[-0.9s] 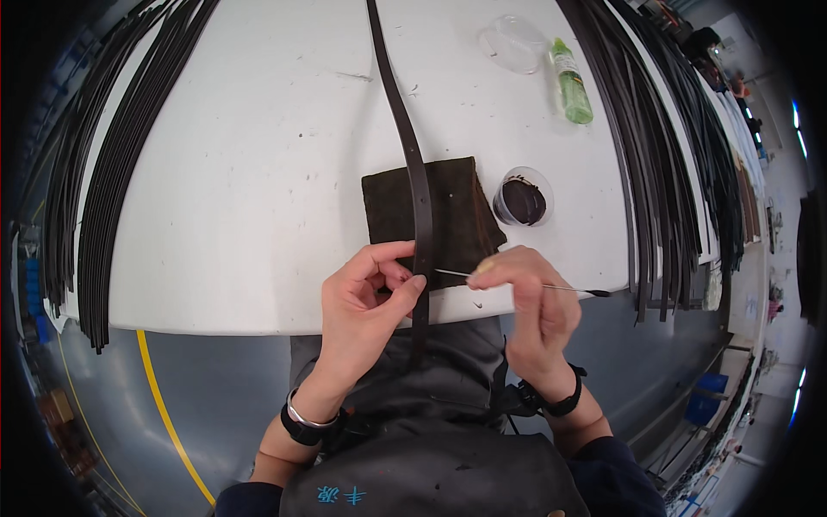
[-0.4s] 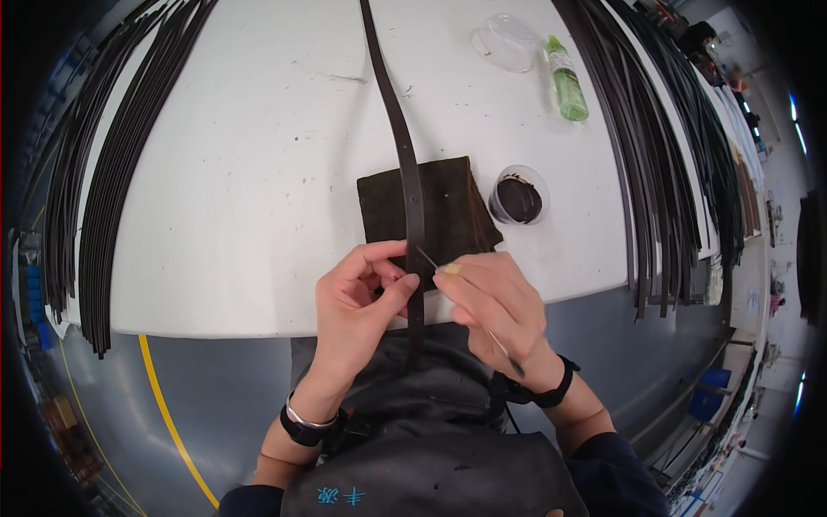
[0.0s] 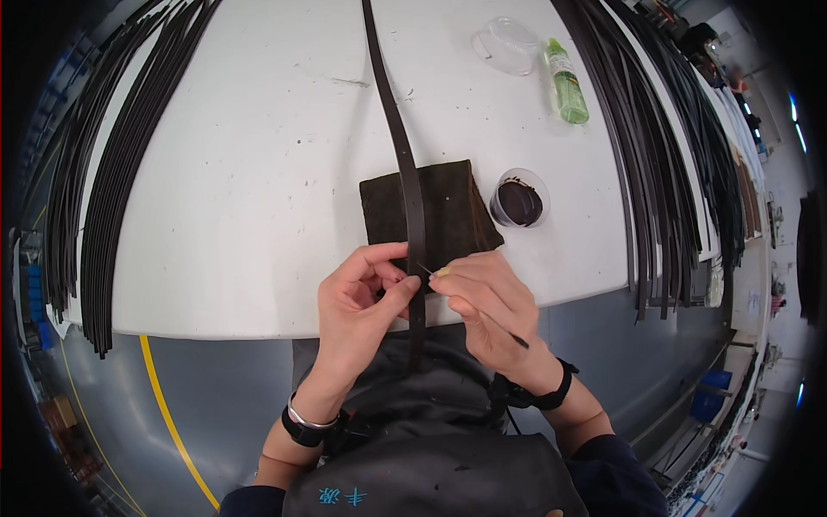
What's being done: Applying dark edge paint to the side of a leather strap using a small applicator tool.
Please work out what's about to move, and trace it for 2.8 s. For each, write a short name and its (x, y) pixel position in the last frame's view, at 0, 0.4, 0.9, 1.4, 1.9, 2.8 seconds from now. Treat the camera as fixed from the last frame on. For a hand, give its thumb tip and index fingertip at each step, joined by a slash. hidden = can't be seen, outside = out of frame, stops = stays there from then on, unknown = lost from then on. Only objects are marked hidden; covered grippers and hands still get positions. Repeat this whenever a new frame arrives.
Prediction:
long dark leather strap: (408, 173) (396, 185) (398, 211) (402, 231) (431, 133) (404, 174)
thin metal paint applicator: (473, 305) (496, 267) (470, 284) (458, 292) (500, 243) (495, 329)
left hand: (412, 282)/(410, 249) (399, 265)/(397, 235) (398, 256)/(397, 229) (396, 216)/(391, 192) (423, 321)/(419, 307) (418, 296)/(411, 253)
right hand: (451, 301)/(442, 280) (488, 256)/(464, 246) (448, 278)/(431, 265) (421, 296)/(413, 281) (478, 244)/(459, 223) (498, 330)/(467, 292)

